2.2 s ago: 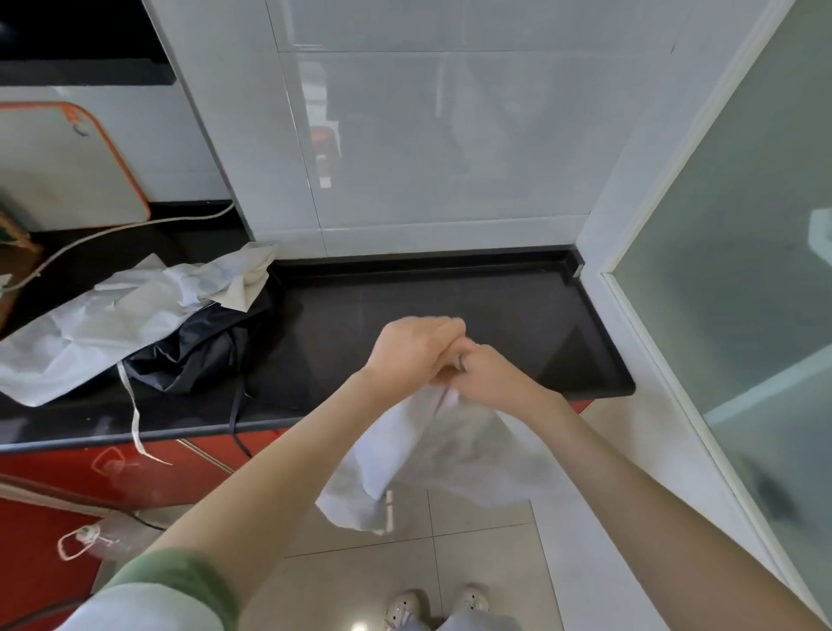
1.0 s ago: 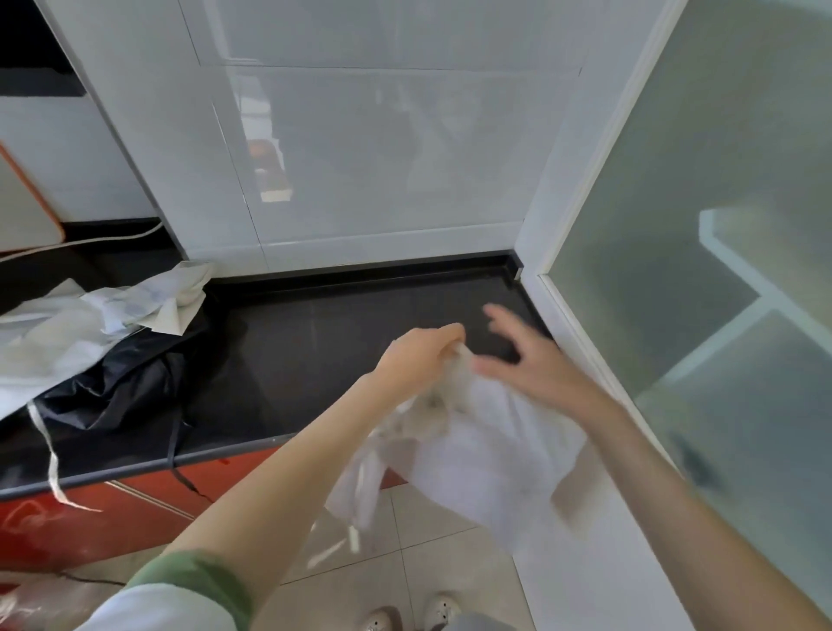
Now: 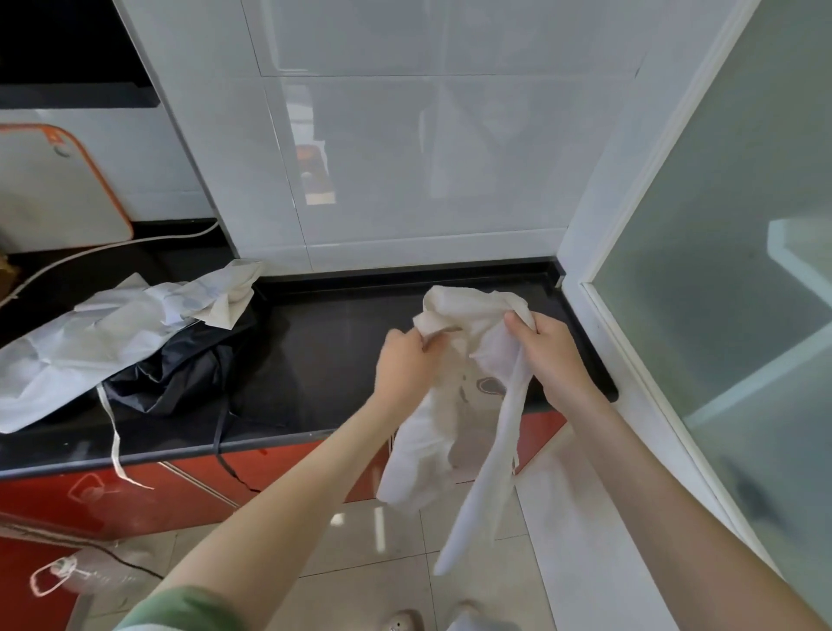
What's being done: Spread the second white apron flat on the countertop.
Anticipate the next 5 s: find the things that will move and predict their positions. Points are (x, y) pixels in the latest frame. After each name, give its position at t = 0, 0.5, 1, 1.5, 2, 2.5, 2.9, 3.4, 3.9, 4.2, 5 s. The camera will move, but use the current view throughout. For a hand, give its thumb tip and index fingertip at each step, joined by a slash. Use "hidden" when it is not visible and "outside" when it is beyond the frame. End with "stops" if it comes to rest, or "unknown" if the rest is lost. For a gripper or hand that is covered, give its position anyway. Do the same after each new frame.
white apron with utensil print: (462, 397) (480, 413) (467, 425) (450, 400) (442, 414) (446, 446) (440, 441) (423, 441) (424, 450) (451, 474) (436, 426)
left hand: (437, 331)/(429, 355) (490, 353)/(466, 345) (404, 323)/(410, 351) (362, 332)/(355, 328) (363, 337)/(378, 349) (329, 344)/(354, 378) (372, 312)/(373, 349) (364, 306)/(373, 335) (371, 332)/(336, 301) (487, 363)/(472, 309) (397, 297)/(400, 310)
right hand: (506, 312)/(500, 333) (515, 307)/(495, 312) (529, 316)/(513, 335) (539, 316)/(539, 340) (532, 348)/(546, 375) (528, 354)/(534, 391) (515, 346)/(506, 359) (486, 410)/(473, 420) (491, 344)/(500, 325) (469, 335)/(479, 320) (505, 424)/(511, 425)

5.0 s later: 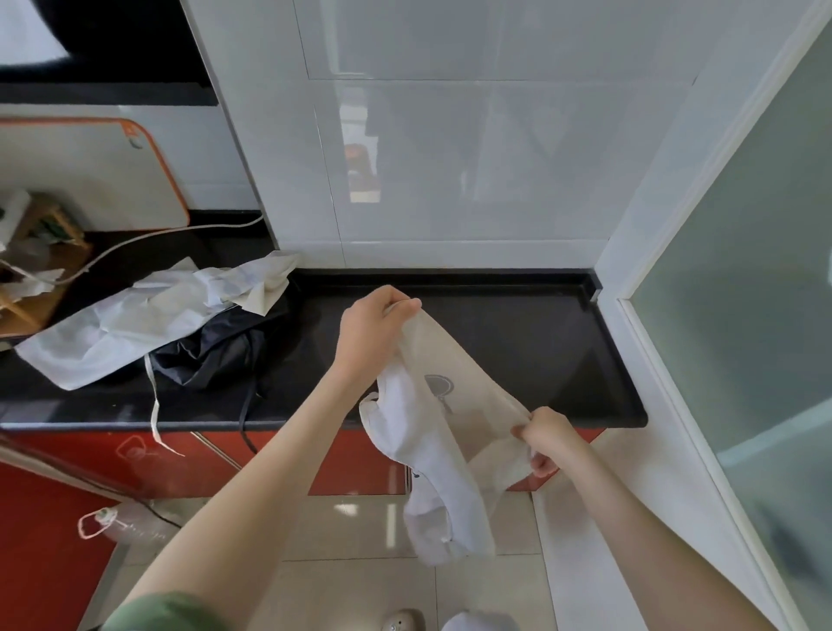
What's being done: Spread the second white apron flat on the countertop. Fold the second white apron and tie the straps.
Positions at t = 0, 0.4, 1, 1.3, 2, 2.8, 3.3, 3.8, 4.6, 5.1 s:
white apron with utensil print: (445, 429) (450, 402) (414, 358) (396, 359) (407, 357) (421, 368) (427, 370) (429, 364) stops
left hand: (415, 298)/(417, 311) (348, 304)/(346, 322) (310, 289)/(304, 305) (276, 303)/(271, 283) (401, 333)/(390, 298) (417, 285)/(406, 301) (382, 305)/(377, 309) (424, 287)/(423, 287) (441, 327)/(438, 322) (385, 318)/(381, 312)
right hand: (518, 436)/(525, 439) (595, 345)/(582, 350) (533, 279)/(523, 271) (447, 279)/(450, 263) (473, 337)/(485, 342) (547, 335)/(557, 332) (547, 315)/(566, 326) (553, 302)/(544, 318) (541, 317)/(544, 288) (498, 319)/(496, 318)

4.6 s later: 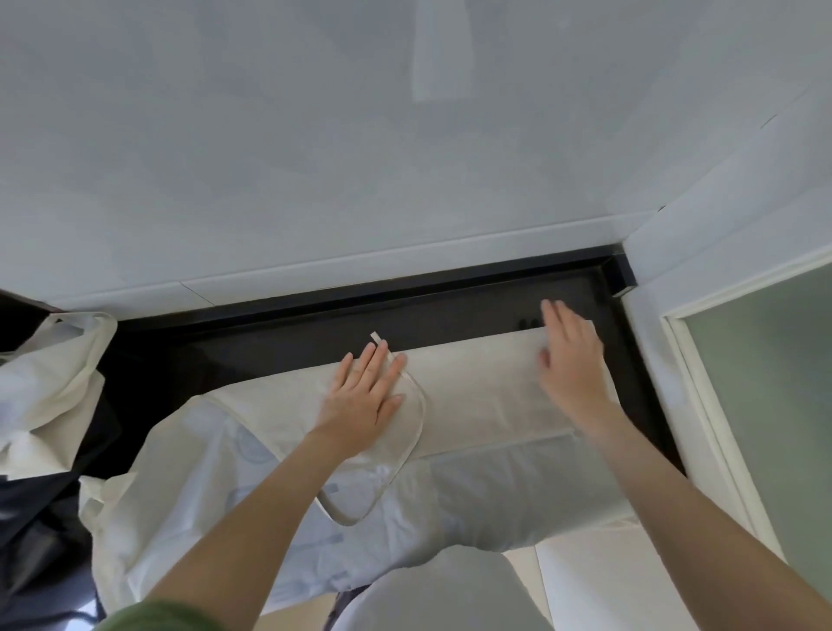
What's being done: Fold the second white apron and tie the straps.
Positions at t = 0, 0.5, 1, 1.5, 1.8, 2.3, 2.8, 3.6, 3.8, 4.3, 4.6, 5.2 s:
white apron with utensil print: (397, 462) (391, 459) (398, 418) (388, 425) (398, 428) (403, 452) (408, 506) (391, 470) (384, 449) (396, 416) (407, 411) (400, 416)
left hand: (396, 387)/(390, 361) (304, 379)/(297, 363) (351, 381)/(315, 323) (321, 384)/(299, 364) (322, 459)/(314, 456) (342, 596)/(326, 575) (363, 597)/(386, 613) (266, 540)/(268, 538) (303, 477)/(245, 455) (381, 457)/(364, 393) (371, 479)/(367, 393) (364, 521)/(357, 420)
right hand: (545, 348)/(551, 299) (481, 353)/(477, 352) (433, 352)/(442, 300) (428, 408)/(432, 368) (491, 448)/(494, 421) (491, 538)/(486, 488) (459, 627)/(470, 522) (580, 444)/(565, 423) (552, 416)/(532, 391) (451, 421)/(452, 386) (486, 427)/(471, 387) (387, 507)/(393, 458)

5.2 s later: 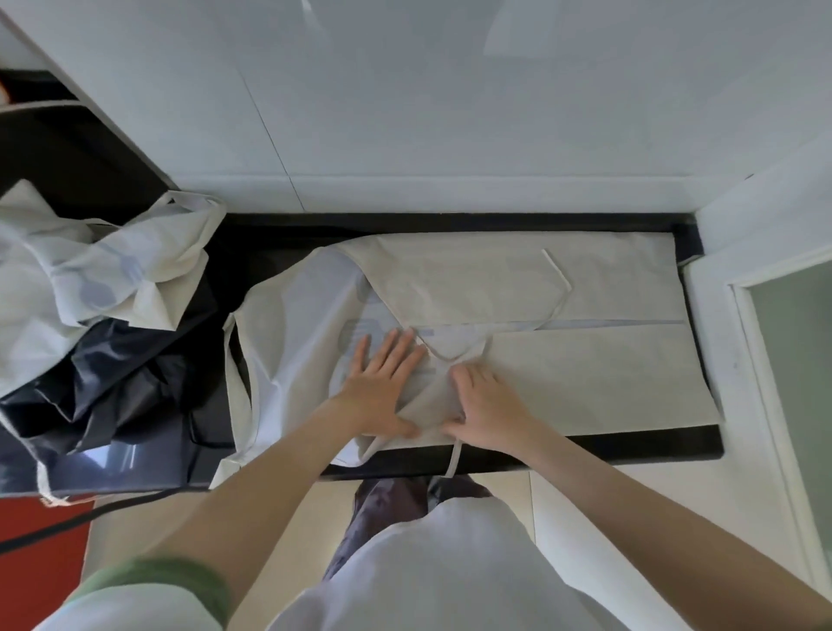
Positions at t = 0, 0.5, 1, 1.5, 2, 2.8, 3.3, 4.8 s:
left hand: (416, 428)/(421, 339) (413, 433)/(419, 345) (412, 397)/(407, 336) (394, 398)/(389, 395) (393, 464)/(394, 429) (350, 413)/(355, 405) (356, 387)/(339, 383) (338, 406)/(324, 418)
right hand: (441, 419)/(449, 378) (564, 320)/(577, 291) (443, 346)/(437, 340) (450, 405)/(416, 368) (438, 409)/(429, 411) (402, 354)/(400, 326) (412, 432)/(397, 398) (422, 374)/(444, 379)

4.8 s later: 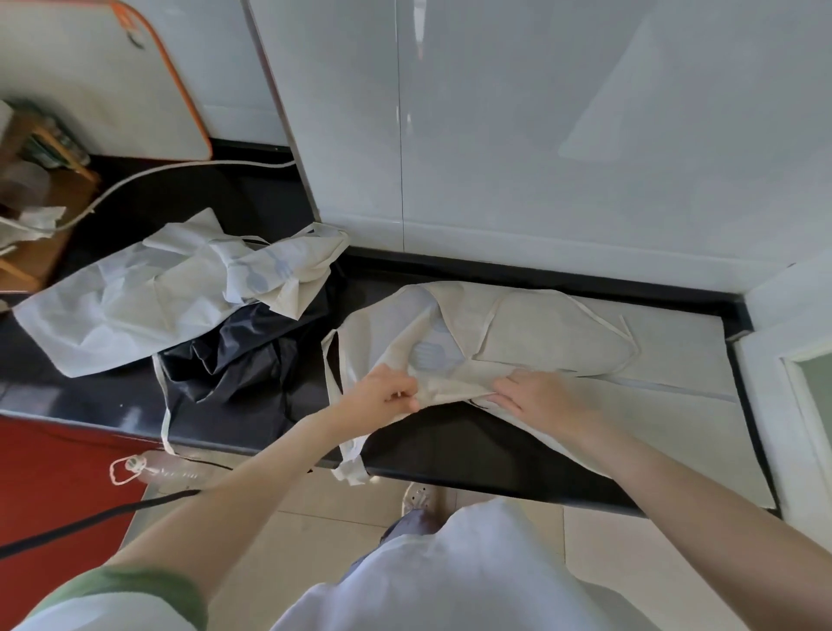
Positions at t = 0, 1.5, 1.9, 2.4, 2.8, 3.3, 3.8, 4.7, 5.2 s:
white apron with utensil print: (533, 371) (558, 377) (562, 373) (550, 365) (543, 366) (538, 362) (534, 361) (550, 375) (539, 374)
left hand: (414, 399)/(401, 407) (426, 316)/(440, 316) (404, 300)/(412, 278) (408, 281)/(404, 286) (403, 276)/(383, 279) (396, 301)/(397, 312) (392, 290)/(399, 317) (412, 358)/(404, 321) (427, 374)/(397, 374)
right hand: (489, 382)/(504, 397) (461, 347)/(482, 322) (449, 316)/(451, 320) (436, 356)/(437, 341) (451, 343)/(461, 320) (394, 363)/(402, 375) (390, 368)/(393, 373) (591, 354)/(567, 369) (434, 374)/(432, 367)

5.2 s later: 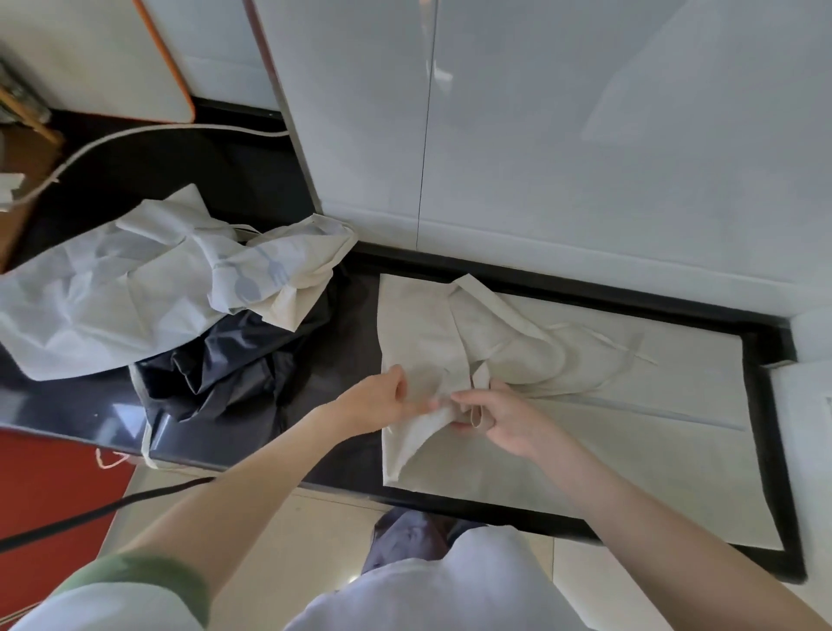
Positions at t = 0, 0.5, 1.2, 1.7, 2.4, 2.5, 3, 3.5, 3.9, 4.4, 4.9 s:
white apron with utensil print: (566, 410) (560, 409) (563, 409) (563, 411) (556, 405) (555, 404) (548, 408) (542, 415) (548, 415) (545, 411) (545, 403)
left hand: (440, 402)/(405, 395) (353, 455)/(412, 399) (381, 456)/(403, 406) (459, 423)/(454, 340) (454, 405)/(456, 348) (454, 404)/(456, 347) (449, 404)/(454, 345) (455, 397)/(469, 341) (506, 429)/(510, 354) (483, 316)/(490, 294) (471, 299)/(473, 286)
right hand: (447, 399)/(444, 388) (448, 393)/(447, 397) (486, 390)/(504, 348) (476, 386)/(452, 357) (455, 378)/(463, 391) (459, 377)/(464, 384) (602, 318)/(591, 301) (630, 408)/(647, 355) (570, 356)/(592, 347) (602, 336)/(593, 320) (606, 320)/(600, 318)

